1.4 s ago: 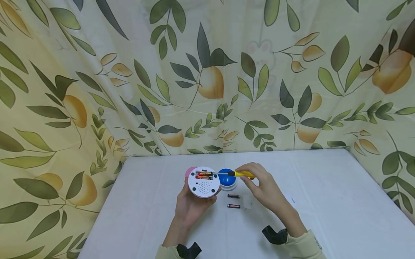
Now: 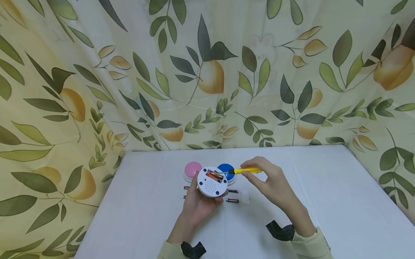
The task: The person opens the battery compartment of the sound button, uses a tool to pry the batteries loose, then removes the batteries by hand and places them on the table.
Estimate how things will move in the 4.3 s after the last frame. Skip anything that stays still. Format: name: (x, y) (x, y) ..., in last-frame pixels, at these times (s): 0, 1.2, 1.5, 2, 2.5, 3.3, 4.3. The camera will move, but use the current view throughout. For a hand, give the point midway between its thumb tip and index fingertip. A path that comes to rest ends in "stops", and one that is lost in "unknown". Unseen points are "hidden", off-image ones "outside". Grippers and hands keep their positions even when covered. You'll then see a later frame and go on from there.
green and white sound button: (212, 182) (223, 195) (226, 198) (229, 203) (232, 206) (232, 206) (229, 203)
yellow-handled screwdriver: (239, 171) (236, 164) (229, 164) (218, 166) (213, 171) (214, 169) (233, 158)
red and black battery: (215, 174) (228, 187) (231, 191) (235, 196) (238, 200) (238, 200) (235, 196)
red and black battery: (213, 178) (226, 190) (229, 193) (233, 198) (236, 202) (235, 202) (232, 199)
left hand: (214, 170) (225, 179) (227, 181) (232, 186) (234, 188) (234, 188) (232, 185)
right hand: (249, 171) (242, 160) (234, 160) (219, 160) (211, 166) (213, 163) (235, 149)

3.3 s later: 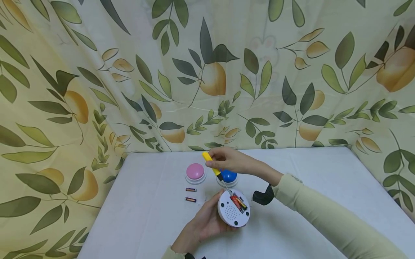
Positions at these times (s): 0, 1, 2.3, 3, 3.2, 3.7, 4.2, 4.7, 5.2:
green and white sound button: (233, 208) (231, 205) (230, 204) (230, 204) (230, 204) (231, 204) (230, 204) (228, 200) (226, 192)
yellow-handled screwdriver: (216, 170) (235, 160) (291, 154) (303, 167) (303, 167) (301, 171) (302, 172) (296, 172) (302, 172)
red and black battery: (240, 202) (237, 198) (236, 197) (236, 197) (236, 197) (236, 197) (236, 197) (233, 193) (230, 185)
red and black battery: (237, 204) (234, 201) (234, 199) (234, 199) (234, 199) (234, 199) (233, 199) (231, 195) (228, 188)
right hand: (215, 165) (237, 150) (302, 150) (321, 164) (321, 166) (319, 171) (317, 175) (305, 170) (276, 174)

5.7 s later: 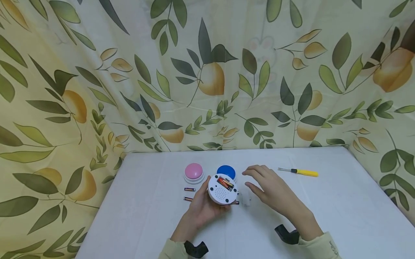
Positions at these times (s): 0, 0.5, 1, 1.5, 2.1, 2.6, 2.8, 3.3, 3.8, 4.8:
red and black battery: (226, 182) (230, 183) (230, 183) (230, 183) (236, 184) (243, 183) (251, 183) (268, 185) (270, 189) (269, 189)
right hand: (251, 180) (241, 185) (241, 186) (241, 186) (246, 186) (252, 186) (261, 184) (276, 187) (279, 190) (276, 190)

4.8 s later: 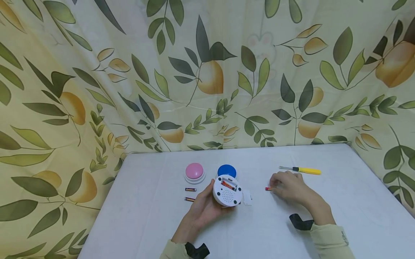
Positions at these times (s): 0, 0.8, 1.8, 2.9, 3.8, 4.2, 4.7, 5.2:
green and white sound button: (228, 191) (230, 192) (233, 196) (235, 198) (224, 188) stops
red and black battery: (229, 186) (231, 186) (235, 189) (235, 191) (245, 191) (262, 191) (270, 193) (274, 200)
left hand: (227, 177) (229, 179) (233, 183) (236, 184) (224, 177) stops
right hand: (278, 189) (259, 184) (242, 191) (243, 192) (252, 193) (269, 193) (279, 196) (282, 199)

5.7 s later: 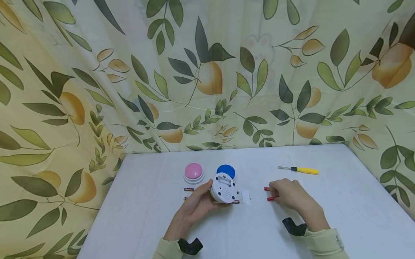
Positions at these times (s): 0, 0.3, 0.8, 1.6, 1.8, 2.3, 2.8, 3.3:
green and white sound button: (224, 189) (227, 188) (241, 183) (264, 169) (266, 170) (270, 172) stops
left hand: (225, 177) (231, 183) (249, 178) (271, 168) (274, 169) (274, 172) (272, 172) (271, 171)
right hand: (280, 199) (281, 198) (275, 180) (280, 167) (281, 170) (284, 175) (285, 176) (292, 175)

